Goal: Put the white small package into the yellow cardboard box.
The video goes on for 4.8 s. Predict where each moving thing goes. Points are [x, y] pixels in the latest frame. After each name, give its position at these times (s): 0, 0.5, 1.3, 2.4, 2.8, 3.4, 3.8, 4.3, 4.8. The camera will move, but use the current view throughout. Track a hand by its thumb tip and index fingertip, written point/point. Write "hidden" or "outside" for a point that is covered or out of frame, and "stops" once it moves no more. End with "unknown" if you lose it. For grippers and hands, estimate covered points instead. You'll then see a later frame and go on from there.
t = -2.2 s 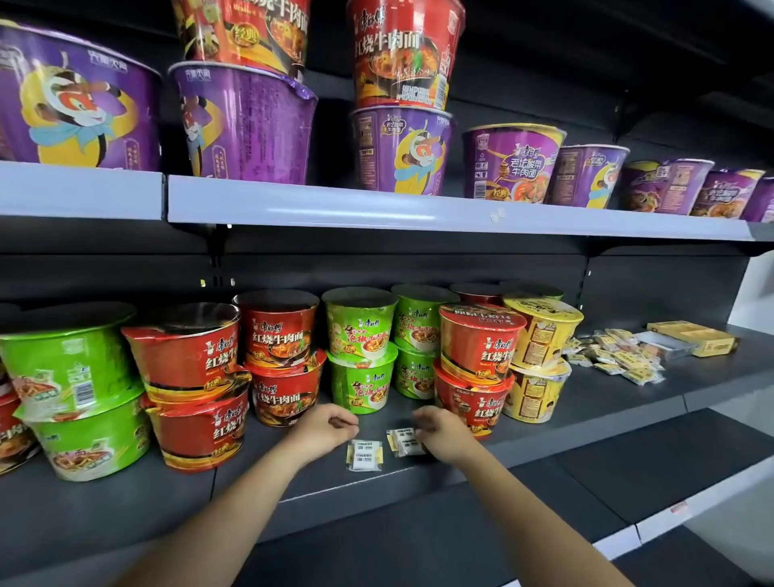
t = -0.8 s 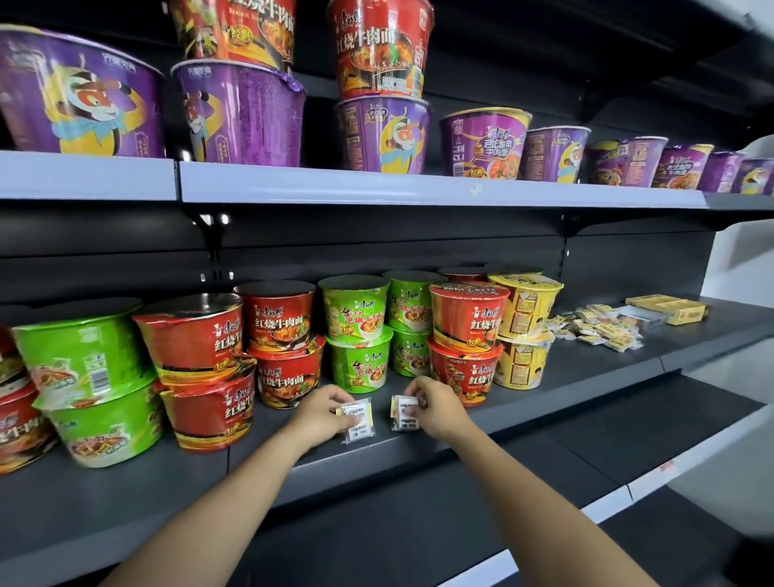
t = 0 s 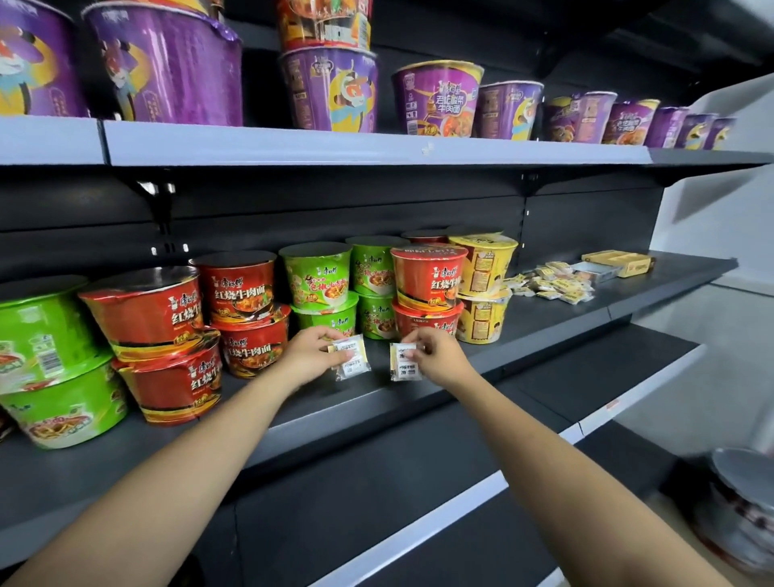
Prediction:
small white packet with yellow header: [351, 357] [446, 344] [545, 300] [584, 269] [591, 258] [607, 249] [615, 245] [605, 244] [600, 252]
small white packet with yellow header: [405, 361] [489, 351] [567, 308] [604, 267] [607, 260] [617, 251] [626, 241] [616, 243] [613, 250]
left hand: [352, 354]/[345, 339] [451, 336]/[441, 326] [550, 295]/[539, 287] [585, 265]/[578, 260] [593, 251]/[584, 249] [610, 245]/[601, 245] [616, 241]/[609, 240] [603, 242]/[601, 240] [595, 249]/[598, 246]
right hand: [408, 350]/[404, 345] [490, 340]/[493, 334] [569, 303]/[574, 298] [601, 262]/[604, 257] [606, 256]/[607, 252] [617, 247]/[617, 245] [626, 236]/[623, 235] [617, 239]/[614, 237] [612, 246]/[611, 243]

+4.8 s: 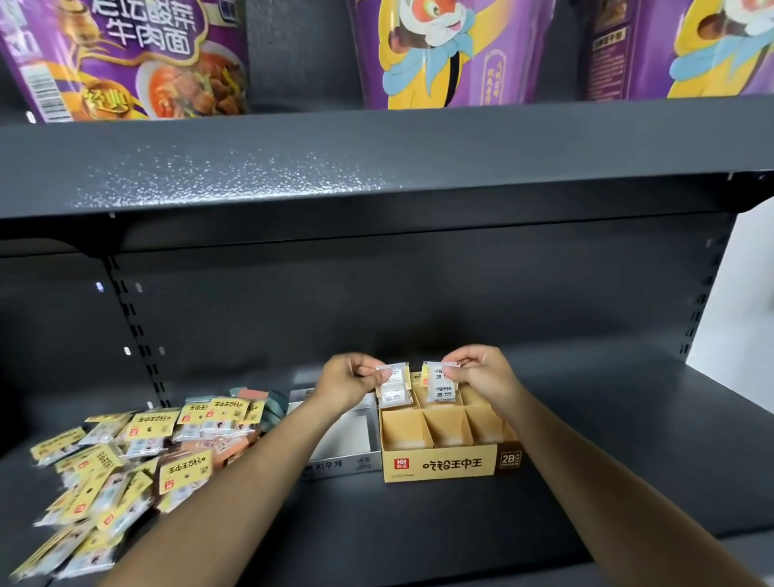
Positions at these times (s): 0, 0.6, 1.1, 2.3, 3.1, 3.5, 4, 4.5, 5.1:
small white packet with yellow header: [184, 477] [184, 477] [184, 477] [184, 477] [184, 477] [184, 477] [183, 480] [185, 445] [339, 358]
small white packet with yellow header: hidden hidden hidden hidden hidden hidden [91, 495] [94, 490] [128, 449]
left hand: [389, 373]/[387, 369] [392, 374]/[392, 371] [396, 380]/[394, 375] [342, 391]/[354, 393] [71, 450]/[73, 451] [78, 515]/[81, 483] [79, 523]/[107, 480] [80, 505]/[114, 469] [120, 417]/[127, 418]
right hand: [444, 370]/[441, 363] [436, 384]/[439, 381] [436, 385]/[441, 382] [420, 367]/[408, 374] [248, 403]/[236, 410] [197, 454]/[188, 450] [166, 522]/[172, 454] [177, 452]/[195, 453] [333, 357]/[334, 339]

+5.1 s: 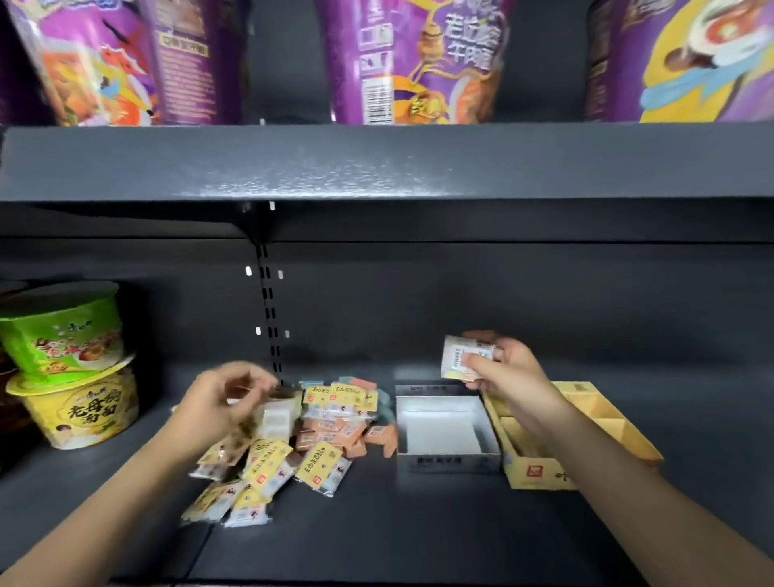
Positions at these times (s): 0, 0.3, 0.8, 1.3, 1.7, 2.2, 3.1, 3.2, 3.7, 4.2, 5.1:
small white packet with yellow header: [467, 358] [519, 363] [451, 362] [423, 366] [421, 372] [451, 361] [563, 390] [559, 391] [548, 406] [546, 414] [546, 414]
small white packet with yellow header: [276, 419] [310, 512] [324, 518] [318, 504] [309, 493] [303, 463] [507, 397] [508, 402] [512, 409] stops
left hand: [269, 389]/[277, 391] [303, 386]/[310, 381] [355, 553]/[333, 493] [305, 516]/[321, 483] [292, 499]/[305, 460] [306, 463]/[302, 457] [497, 390]/[509, 382] [493, 392]/[509, 388] [505, 401]/[512, 403] [493, 394]/[501, 399] [269, 467]/[267, 447]
right hand: [462, 356]/[461, 339] [510, 361]/[508, 342] [443, 362]/[441, 341] [416, 367]/[414, 347] [414, 373]/[411, 351] [448, 363]/[437, 334] [558, 381]/[552, 371] [556, 382]/[550, 371] [542, 400]/[545, 393] [542, 401]/[543, 407] [330, 485]/[339, 461]

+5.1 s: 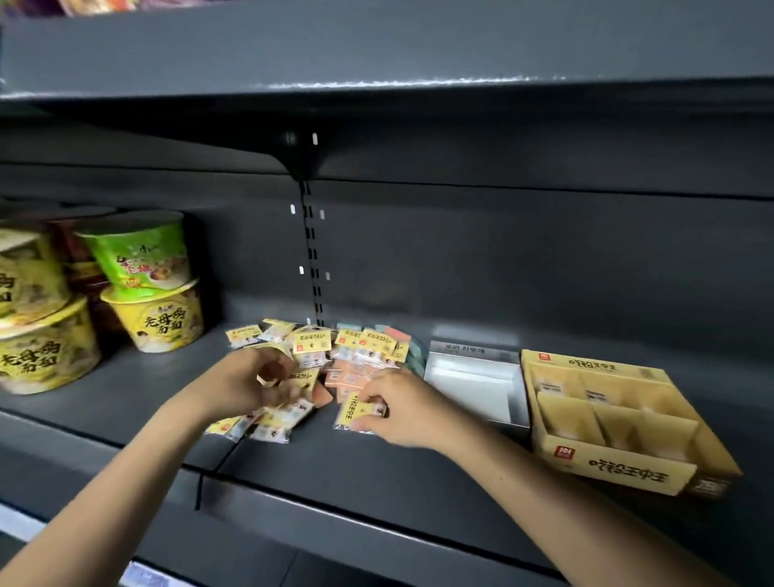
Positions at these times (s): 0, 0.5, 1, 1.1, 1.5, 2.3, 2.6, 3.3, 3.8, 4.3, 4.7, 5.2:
small white packet with yellow header: [285, 414] [296, 407] [272, 361] [299, 348] [471, 343] [556, 372] [562, 379] [554, 385] stops
small white packet with yellow header: [359, 414] [360, 411] [383, 385] [404, 358] [581, 335] [618, 377] [606, 385] [600, 392] stops
left hand: [296, 396]/[296, 378] [294, 420]/[306, 391] [284, 368]/[288, 369] [305, 346]/[307, 344] [462, 336]/[462, 312] [551, 369]/[548, 354] [553, 371]/[545, 359] [491, 349]/[503, 346] [324, 332]/[332, 326] [211, 387]/[217, 384] [194, 436]/[236, 408] [219, 422]/[240, 402]
right hand: [348, 422]/[361, 403] [356, 416]/[361, 398] [382, 386]/[383, 391] [408, 369]/[401, 359] [580, 338]/[595, 311] [621, 366]/[628, 354] [612, 371]/[622, 365] [587, 358]/[598, 364] [441, 337]/[447, 343] [322, 374]/[321, 380] [264, 413]/[274, 394] [268, 416]/[275, 393]

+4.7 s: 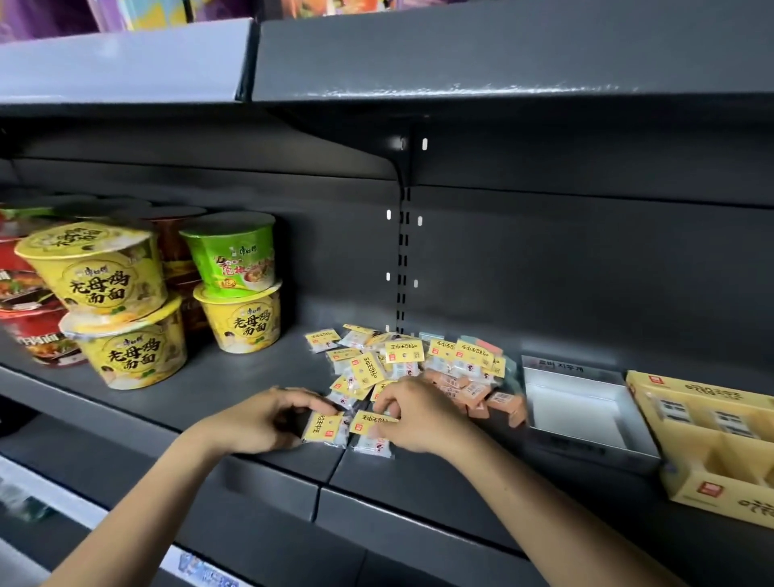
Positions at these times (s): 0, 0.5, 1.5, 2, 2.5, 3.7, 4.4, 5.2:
small white packet with yellow header: [325, 428] [337, 422] [362, 374] [600, 364] [676, 377] [675, 407] stops
small white packet with yellow header: [374, 432] [380, 434] [444, 394] [728, 387] outside [733, 418] [742, 419] [742, 419]
left hand: [296, 443]/[337, 416] [328, 430]/[342, 411] [354, 360]/[346, 379] [595, 349]/[595, 354] [682, 355]/[674, 349] [668, 388]/[679, 395] [510, 352]/[533, 356] [398, 383]/[396, 345]
right hand: [368, 423]/[372, 403] [373, 427]/[375, 403] [445, 403]/[438, 391] [707, 382]/[711, 358] outside [724, 397]/[729, 401] [605, 361]/[597, 368] [453, 373]/[470, 354]

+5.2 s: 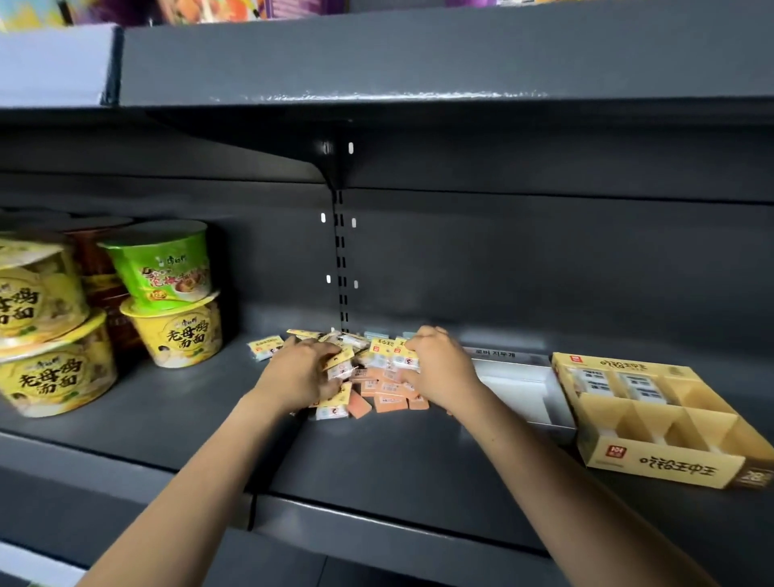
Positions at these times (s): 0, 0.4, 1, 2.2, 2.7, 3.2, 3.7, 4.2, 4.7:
small white packet with yellow header: [337, 361] [352, 356] [400, 320] [615, 422] [609, 429] [602, 431] [602, 431] hidden hidden
small white packet with yellow header: [403, 355] [387, 352] [516, 321] [703, 392] [680, 396] [682, 402] hidden hidden hidden
left hand: [340, 383]/[338, 346] [348, 371]/[350, 348] [410, 308]/[396, 280] [611, 412]/[611, 413] [599, 417]/[618, 425] [596, 393]/[619, 401] [450, 332]/[463, 332] [395, 383]/[393, 343] [379, 364]/[392, 337]
right hand: [392, 368]/[409, 350] [415, 363]/[398, 337] [520, 316]/[528, 309] [720, 382]/[715, 370] [699, 385]/[693, 374] [709, 386]/[702, 387] [609, 338]/[597, 341] [445, 354]/[437, 352] [402, 373]/[413, 343]

